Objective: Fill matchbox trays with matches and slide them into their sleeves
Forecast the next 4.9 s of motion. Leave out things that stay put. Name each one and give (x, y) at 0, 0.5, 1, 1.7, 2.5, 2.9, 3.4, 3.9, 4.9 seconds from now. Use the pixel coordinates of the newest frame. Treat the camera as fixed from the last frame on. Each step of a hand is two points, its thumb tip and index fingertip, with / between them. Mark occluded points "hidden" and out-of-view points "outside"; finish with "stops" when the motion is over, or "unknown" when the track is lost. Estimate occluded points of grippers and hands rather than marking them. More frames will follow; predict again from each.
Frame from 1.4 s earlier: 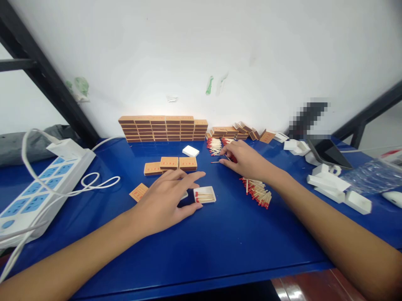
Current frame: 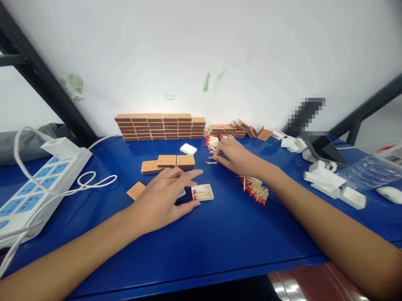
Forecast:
white matchbox tray: (202, 192) (202, 192) (202, 192) (202, 192) (202, 192) (202, 192) (200, 188) stops
small bunch of red-tipped matches: (211, 162) (210, 162) (210, 163) (210, 165) (209, 167) (209, 166) (207, 170) (201, 180) (198, 183)
left hand: (197, 200)/(203, 172) (197, 201)/(203, 172) (198, 201)/(203, 172) (196, 199)/(203, 171) (196, 199)/(202, 172) (196, 199)/(202, 170) (195, 194)/(200, 169) stops
right hand: (213, 156)/(216, 159) (212, 165)/(213, 162) (211, 161)/(213, 165) (213, 165)/(215, 168) (213, 164)/(215, 169) (214, 163)/(216, 170) (213, 167)/(217, 174) (207, 178)/(212, 183) (202, 179)/(203, 183)

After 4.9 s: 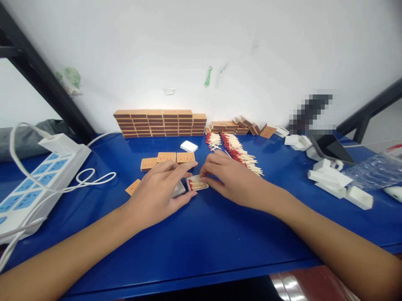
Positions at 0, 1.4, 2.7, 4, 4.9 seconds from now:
small bunch of red-tipped matches: hidden (205, 166) (197, 182) hidden hidden
right hand: (203, 177)/(203, 180) (208, 163)/(209, 167) (199, 182)/(199, 187) (212, 156)/(215, 159) (217, 150)/(216, 154)

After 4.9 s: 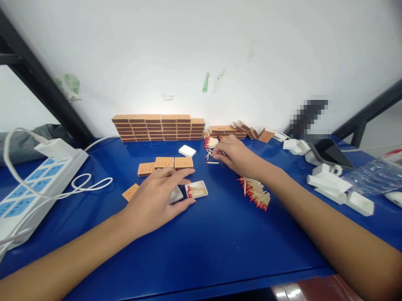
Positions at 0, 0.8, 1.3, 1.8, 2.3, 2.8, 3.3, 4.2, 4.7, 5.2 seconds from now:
small bunch of red-tipped matches: (213, 163) (212, 161) (212, 163) (210, 165) (196, 189) (197, 189) (197, 190) hidden hidden hidden
right hand: (215, 155)/(215, 159) (215, 157)/(216, 162) (212, 163)/(215, 164) (212, 164)/(215, 168) (197, 187)/(197, 190) (200, 185)/(201, 189) (202, 189)/(201, 190) (207, 151)/(213, 155) (213, 153)/(216, 159) (215, 157)/(216, 162)

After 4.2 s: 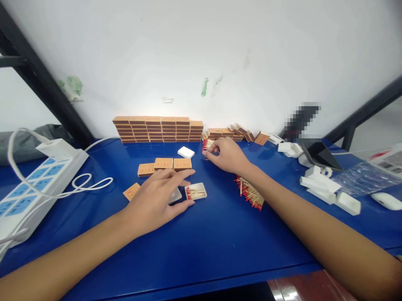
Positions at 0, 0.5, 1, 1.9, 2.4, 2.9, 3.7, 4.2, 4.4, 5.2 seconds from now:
small bunch of red-tipped matches: (207, 155) (207, 156) (208, 160) (196, 188) (196, 189) (196, 190) hidden hidden hidden hidden
right hand: (205, 152)/(211, 156) (211, 155)/(214, 160) (213, 158)/(214, 163) (199, 185)/(202, 190) (203, 186)/(205, 188) (199, 189)/(198, 190) (200, 187)/(195, 191) (200, 188)/(198, 192) (200, 189)/(196, 192) (201, 193)/(197, 198)

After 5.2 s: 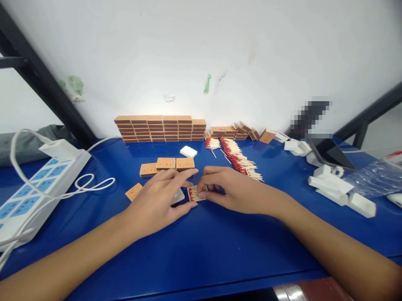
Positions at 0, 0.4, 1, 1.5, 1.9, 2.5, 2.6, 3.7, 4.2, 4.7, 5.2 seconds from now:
small bunch of red-tipped matches: hidden hidden hidden (216, 154) (215, 158) (218, 159) (217, 158) (213, 159) (215, 161) (210, 163) (208, 166)
right hand: (204, 193)/(200, 198) (202, 191)/(202, 195) (202, 191)/(201, 194) (215, 150)/(222, 154) (219, 152)/(223, 156) (229, 158)/(232, 163) (226, 157)/(228, 162) (225, 154)/(222, 155) (226, 152)/(220, 155) (213, 161)/(215, 165) (214, 163)/(213, 169)

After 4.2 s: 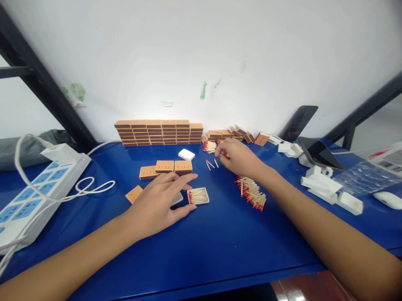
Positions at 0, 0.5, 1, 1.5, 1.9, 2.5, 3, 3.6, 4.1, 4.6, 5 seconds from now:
white matchbox tray: (198, 196) (198, 196) (196, 191) stops
small bunch of red-tipped matches: (212, 164) (207, 166) (205, 169) (195, 190) hidden hidden hidden hidden hidden hidden hidden
small bunch of red-tipped matches: hidden hidden hidden hidden hidden (211, 156) (210, 165) (210, 166) (210, 167) (210, 169) (203, 174)
left hand: (193, 204)/(198, 176) (193, 203)/(198, 175) (191, 197)/(196, 171) stops
right hand: (222, 155)/(217, 158) (210, 164)/(212, 168) (211, 166)/(210, 172) (205, 184)/(202, 192) (214, 156)/(215, 160) (215, 155)/(216, 157) (214, 162)/(216, 166) (214, 163)/(214, 166) (214, 165)/(215, 169) (213, 167)/(215, 171) (207, 171)/(210, 176)

